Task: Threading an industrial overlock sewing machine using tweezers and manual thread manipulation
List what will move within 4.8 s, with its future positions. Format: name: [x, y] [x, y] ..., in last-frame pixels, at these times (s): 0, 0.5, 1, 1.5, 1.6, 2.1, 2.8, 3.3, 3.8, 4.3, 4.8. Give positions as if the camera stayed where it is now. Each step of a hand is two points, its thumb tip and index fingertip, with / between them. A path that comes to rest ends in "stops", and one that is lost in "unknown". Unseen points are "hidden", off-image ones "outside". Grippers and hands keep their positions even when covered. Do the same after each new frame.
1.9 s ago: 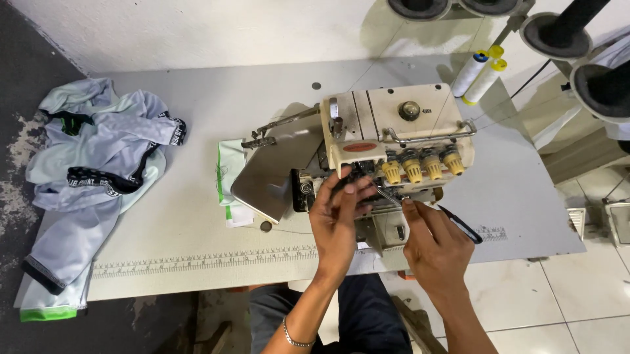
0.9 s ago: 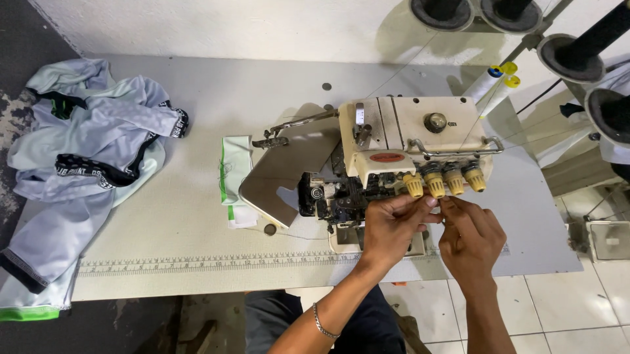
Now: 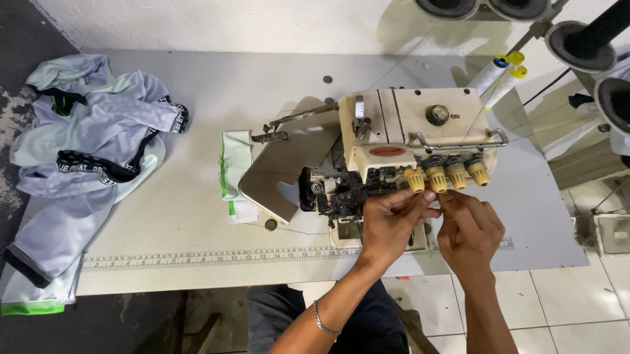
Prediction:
curved metal tweezers: [419, 191] [416, 189] [414, 191] [409, 196] [409, 195] [410, 196] [406, 195] [405, 187] [408, 186] [409, 191] [409, 191]
left hand: [435, 196]/[432, 189] [430, 193]/[426, 184] [428, 196]/[428, 193] [417, 198]/[414, 189] [413, 196]/[410, 187] [413, 196]/[416, 194] [414, 194]/[411, 189] [414, 194]/[411, 184] [411, 200]/[407, 184] [399, 216]/[377, 169] [370, 196]/[373, 183]
right hand: [455, 201]/[438, 199] [450, 199]/[436, 198] [447, 198]/[434, 195] [429, 204]/[423, 196] [428, 205]/[421, 198] [430, 215]/[423, 200] [430, 209]/[418, 202] [427, 197]/[412, 197] [429, 195]/[414, 197] [425, 201]/[415, 196] [432, 201]/[415, 200]

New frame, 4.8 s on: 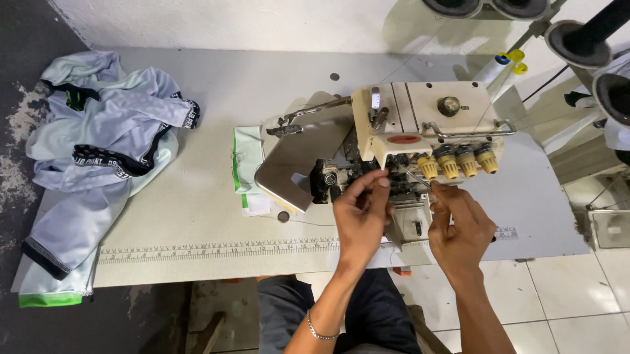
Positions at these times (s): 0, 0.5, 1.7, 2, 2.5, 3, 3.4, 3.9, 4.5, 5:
curved metal tweezers: [422, 181] [419, 190] [425, 196] [431, 189] [428, 186] [429, 185] [428, 184] stops
left hand: [385, 186]/[388, 174] [381, 175]/[380, 165] [383, 174]/[409, 184] [422, 187]/[421, 183] [424, 179]/[425, 176] [424, 179]/[426, 179] [422, 179]/[426, 179] [425, 179]/[428, 180] [425, 178]/[426, 180] [420, 178]/[421, 180]
right hand: [445, 191]/[429, 189] [437, 201]/[433, 200] [464, 217]/[442, 207] [452, 196]/[440, 196] [449, 190]/[436, 196] [448, 185]/[437, 194] [450, 186]/[435, 191] [453, 188]/[434, 190] [449, 186]/[437, 189] [443, 186]/[432, 187]

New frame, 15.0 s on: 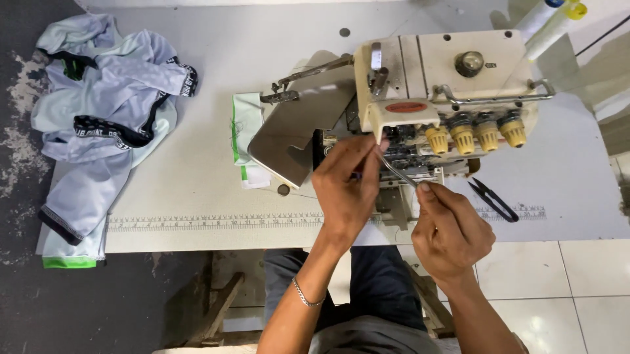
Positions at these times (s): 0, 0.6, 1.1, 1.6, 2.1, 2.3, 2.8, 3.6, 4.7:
curved metal tweezers: [404, 176] [436, 205] [413, 213] [412, 205] [416, 199] [406, 185] [399, 180] [397, 175] [398, 183]
left hand: [378, 142]/[383, 136] [351, 145]/[358, 147] [372, 185]/[374, 190] [378, 183]/[384, 192] [376, 175]/[393, 183] [379, 156]/[395, 159] [401, 157]/[405, 155] [399, 148]/[404, 148] [366, 131]/[379, 141]
right hand: [429, 185]/[419, 190] [439, 212]/[446, 207] [419, 222]/[431, 218] [425, 214]/[433, 210] [430, 213]/[435, 208] [409, 198]/[408, 199] [401, 179]/[397, 179] [400, 172]/[397, 172] [402, 193]/[404, 198]

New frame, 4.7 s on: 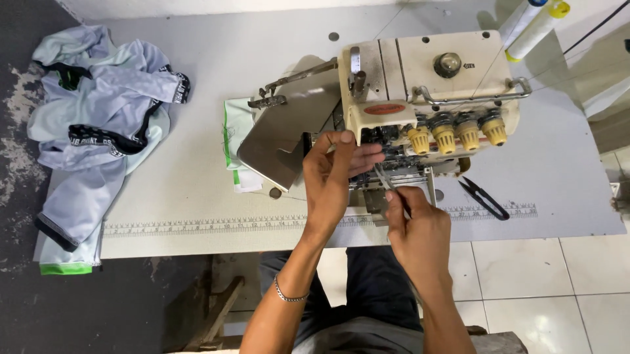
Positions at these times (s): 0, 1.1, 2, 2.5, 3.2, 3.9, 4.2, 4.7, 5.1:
curved metal tweezers: [386, 183] [388, 170] [386, 189] [408, 172] [386, 170] [376, 159] [362, 175] [368, 197] [374, 200]
left hand: [348, 132]/[363, 142] [340, 138]/[355, 147] [357, 143]/[368, 145] [345, 134]/[347, 131] [347, 136]/[348, 132] [352, 138]/[353, 134] [317, 150]/[334, 134] [348, 157]/[357, 155] [347, 159]/[354, 156]
right hand: [389, 193]/[392, 198] [390, 167]/[388, 173] [398, 198]/[401, 213] [422, 185]/[414, 183] [391, 179]/[390, 175] [383, 166]/[379, 167] [366, 188]/[364, 186] [373, 210]/[372, 208] [378, 214]/[375, 210]

